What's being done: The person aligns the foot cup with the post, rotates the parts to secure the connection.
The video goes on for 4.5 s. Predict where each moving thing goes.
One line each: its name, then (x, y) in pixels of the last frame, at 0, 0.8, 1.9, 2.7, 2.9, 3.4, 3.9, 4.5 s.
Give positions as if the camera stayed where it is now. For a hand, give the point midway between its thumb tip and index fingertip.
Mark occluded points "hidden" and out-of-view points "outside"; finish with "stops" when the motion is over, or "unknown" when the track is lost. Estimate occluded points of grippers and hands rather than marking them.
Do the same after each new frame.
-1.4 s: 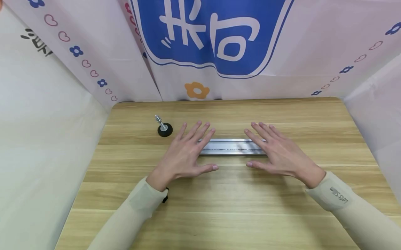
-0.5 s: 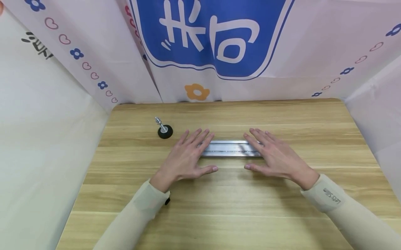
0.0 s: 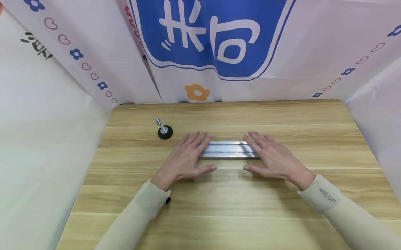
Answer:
left hand: (208, 151) (206, 150) (203, 149) (202, 150) stops

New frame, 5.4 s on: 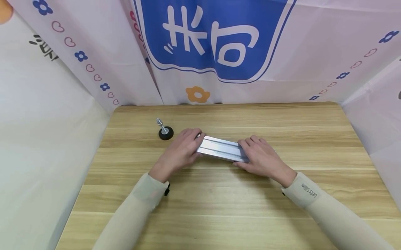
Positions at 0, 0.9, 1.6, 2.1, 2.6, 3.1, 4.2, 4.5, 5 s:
silver aluminum post: (227, 150) (226, 147) (226, 147) (226, 147) (226, 146) (227, 147) (227, 146) (227, 145) (227, 141)
left hand: (198, 145) (199, 138) (199, 134) (198, 130) (199, 127) (204, 125) (207, 122) (208, 119) (208, 115)
right hand: (231, 154) (231, 153) (227, 152) (228, 149) (227, 150) (226, 150) (222, 152) (223, 150) (223, 147)

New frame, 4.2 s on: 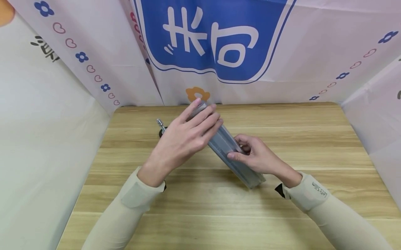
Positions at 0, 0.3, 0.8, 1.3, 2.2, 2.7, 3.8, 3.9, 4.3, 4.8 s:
silver aluminum post: (227, 146) (227, 145) (227, 141) (227, 137) (230, 132) (233, 130) stops
left hand: (207, 122) (208, 119) (208, 115) (209, 118) (201, 124) (194, 130) (173, 132) (173, 133) (173, 136) (174, 137)
right hand: (222, 152) (223, 150) (223, 147) (223, 143) (227, 139) stops

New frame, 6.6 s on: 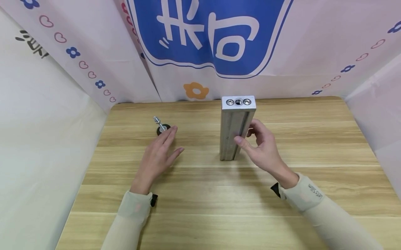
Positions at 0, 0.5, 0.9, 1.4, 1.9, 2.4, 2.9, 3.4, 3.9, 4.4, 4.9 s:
left hand: (175, 138) (173, 139) (169, 139) (163, 138) (157, 136) (153, 133) (154, 131) (158, 129) (161, 131) stops
right hand: (233, 132) (234, 123) (238, 118) stops

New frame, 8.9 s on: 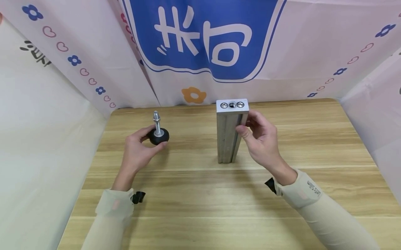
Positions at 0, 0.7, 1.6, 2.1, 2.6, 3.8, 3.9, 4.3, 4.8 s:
black foot cup with threaded stem: (159, 134) (157, 132) (154, 130) (154, 125) (157, 121) (164, 99) (165, 97) (168, 91) (178, 77)
left hand: (156, 134) (152, 133) (150, 130) (149, 125) (150, 119) (159, 95) (159, 94) (161, 86) (168, 71)

